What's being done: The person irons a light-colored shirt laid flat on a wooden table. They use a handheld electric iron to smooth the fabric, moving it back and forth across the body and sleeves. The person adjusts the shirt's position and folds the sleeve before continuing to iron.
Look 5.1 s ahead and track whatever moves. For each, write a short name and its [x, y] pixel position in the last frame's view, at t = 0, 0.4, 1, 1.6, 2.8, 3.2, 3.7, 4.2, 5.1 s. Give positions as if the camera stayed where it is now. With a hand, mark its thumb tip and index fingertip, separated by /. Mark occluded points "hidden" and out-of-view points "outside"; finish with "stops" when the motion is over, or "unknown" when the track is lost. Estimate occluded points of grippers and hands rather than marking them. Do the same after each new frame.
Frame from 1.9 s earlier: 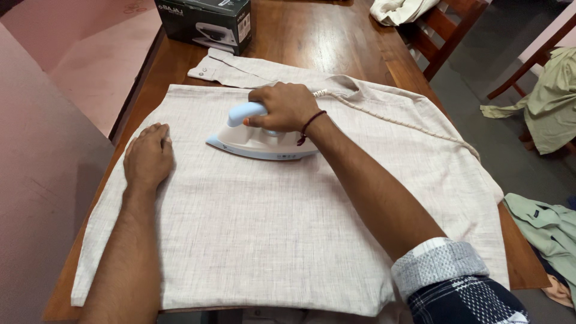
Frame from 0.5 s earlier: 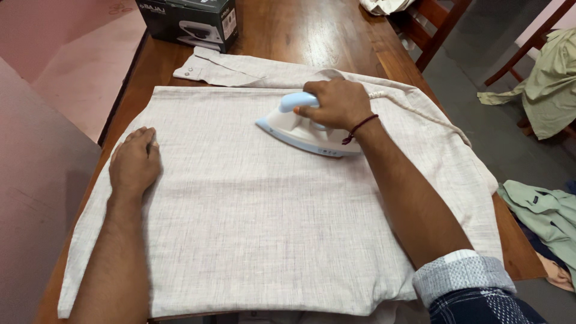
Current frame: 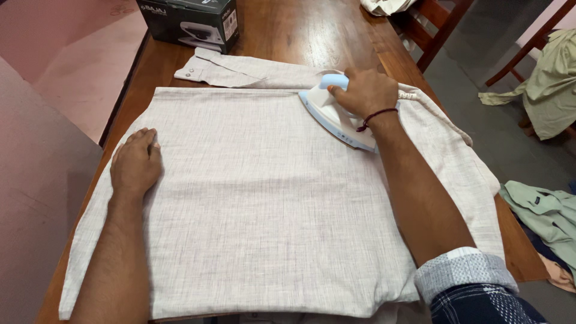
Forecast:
white and blue electric iron: [342, 117] [349, 124] [357, 139] [359, 112] [364, 111] [359, 113] [257, 129] [165, 141] [184, 109]
left hand: [155, 145]/[152, 131] [155, 145]/[152, 132] [154, 146]/[152, 132] [157, 146]/[151, 131] [166, 147]/[155, 131] [89, 122]/[106, 123] [24, 139]/[75, 131] [30, 142]/[70, 130] [95, 124]/[105, 117]
right hand: [326, 90]/[347, 81] [337, 107]/[346, 87] [357, 132]/[353, 115] [349, 88]/[364, 80] [355, 92]/[367, 78] [353, 97]/[359, 81] [255, 115]/[254, 92] [140, 133]/[146, 107] [152, 86]/[172, 80]

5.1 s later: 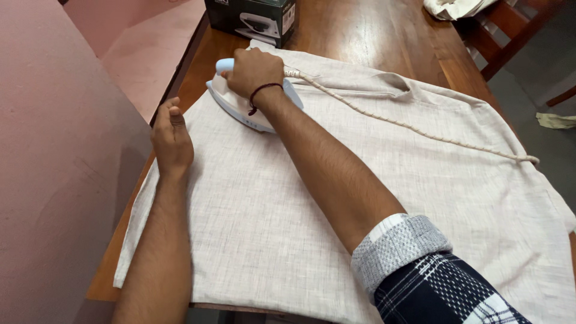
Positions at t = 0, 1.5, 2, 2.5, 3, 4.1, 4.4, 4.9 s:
white and blue electric iron: [248, 101] [286, 131] [293, 128] [312, 148] [331, 113] [319, 119] [300, 142] [343, 141]
left hand: [174, 108]/[178, 101] [216, 130]/[206, 115] [215, 130]/[205, 114] [214, 130]/[204, 114] [213, 129]/[204, 113] [227, 136]/[219, 115] [222, 137]/[215, 116] [222, 137]/[214, 117]
right hand: [223, 76]/[241, 71] [270, 113]/[284, 99] [279, 106]/[295, 96] [302, 130]/[314, 117] [318, 91]/[336, 84] [296, 95]/[320, 87] [274, 123]/[301, 113] [327, 116]/[353, 110]

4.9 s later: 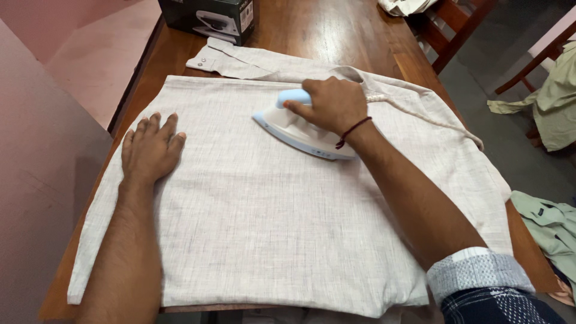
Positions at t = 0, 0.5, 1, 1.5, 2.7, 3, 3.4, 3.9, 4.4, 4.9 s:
white and blue electric iron: [303, 131] [343, 127] [377, 129] [410, 132] [420, 130] [416, 129] [290, 119] [213, 128] [228, 111] [235, 102]
left hand: [182, 135]/[173, 116] [185, 136]/[173, 116] [186, 136]/[174, 116] [186, 136]/[175, 116] [183, 132]/[169, 113] [160, 114]/[149, 104] [125, 104]/[132, 96] [123, 108]/[119, 93] [155, 110]/[160, 103] [163, 112]/[161, 107]
right hand: [285, 107]/[311, 100] [328, 98]/[352, 91] [363, 101]/[387, 99] [400, 100]/[424, 97] [412, 98]/[437, 97] [400, 97]/[426, 96] [269, 93]/[293, 82] [176, 113]/[207, 100] [193, 84]/[222, 79] [200, 74]/[228, 75]

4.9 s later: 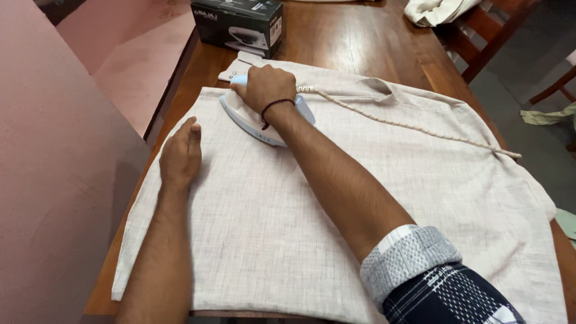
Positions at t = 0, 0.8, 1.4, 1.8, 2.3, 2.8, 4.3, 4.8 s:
white and blue electric iron: [262, 115] [270, 127] [282, 135] [282, 135] [282, 125] [282, 130] [384, 140] [389, 139]
left hand: [197, 124]/[194, 119] [201, 124]/[191, 117] [202, 125]/[194, 118] [209, 129]/[196, 120] [209, 137]/[200, 126] [222, 147]/[209, 125] stops
right hand: [232, 88]/[257, 89] [242, 106]/[266, 101] [256, 114]/[283, 109] [257, 115]/[285, 111] [257, 103]/[284, 100] [257, 109]/[285, 104] [366, 112]/[393, 107] [371, 111]/[398, 111]

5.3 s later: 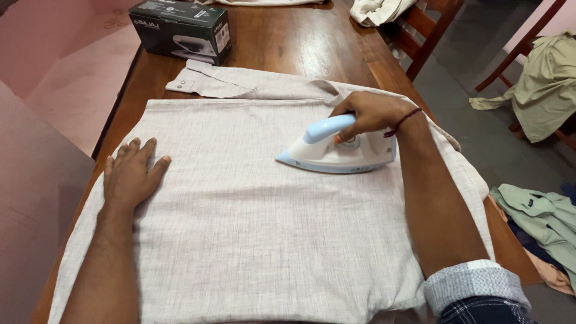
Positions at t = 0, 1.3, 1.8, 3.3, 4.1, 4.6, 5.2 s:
white and blue electric iron: [338, 150] [284, 147] [292, 125] [368, 139] [370, 120] [370, 118] [372, 115]
left hand: [168, 160]/[153, 140] [165, 157]/[150, 139] [166, 158]/[150, 140] [164, 158]/[151, 141] [187, 165]/[181, 145] [205, 168]/[198, 143] [201, 162]/[192, 141]
right hand: [341, 145]/[334, 127] [279, 133]/[274, 112] [279, 107]/[292, 91] [365, 127]/[358, 105] [363, 103]/[373, 82] [365, 102]/[374, 83] [367, 98]/[376, 78]

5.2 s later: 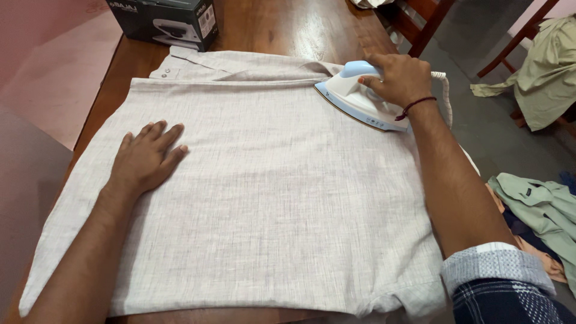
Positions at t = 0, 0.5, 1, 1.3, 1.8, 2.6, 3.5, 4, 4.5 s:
white and blue electric iron: [364, 100] [370, 97] [368, 96] [360, 93] [249, 202] [247, 184] [248, 218] [253, 202] [266, 241]
off-white linen shirt: [261, 185] [264, 181] [263, 176] [256, 174] [256, 179] stops
left hand: [186, 149]/[178, 127] [169, 148]/[158, 126] [138, 157]/[131, 134] [137, 156]/[133, 142] [135, 159]/[130, 143] [165, 167]/[163, 143] [176, 172]/[169, 146] [151, 175]/[137, 151] [147, 176]/[133, 152]
right hand: [359, 83]/[369, 61] [365, 81]/[372, 57] [365, 81]/[371, 60] [356, 79]/[359, 53] [236, 187]/[224, 158] [229, 173]/[233, 140] [238, 214]/[234, 189] [232, 190]/[250, 170] [274, 244]/[252, 216]

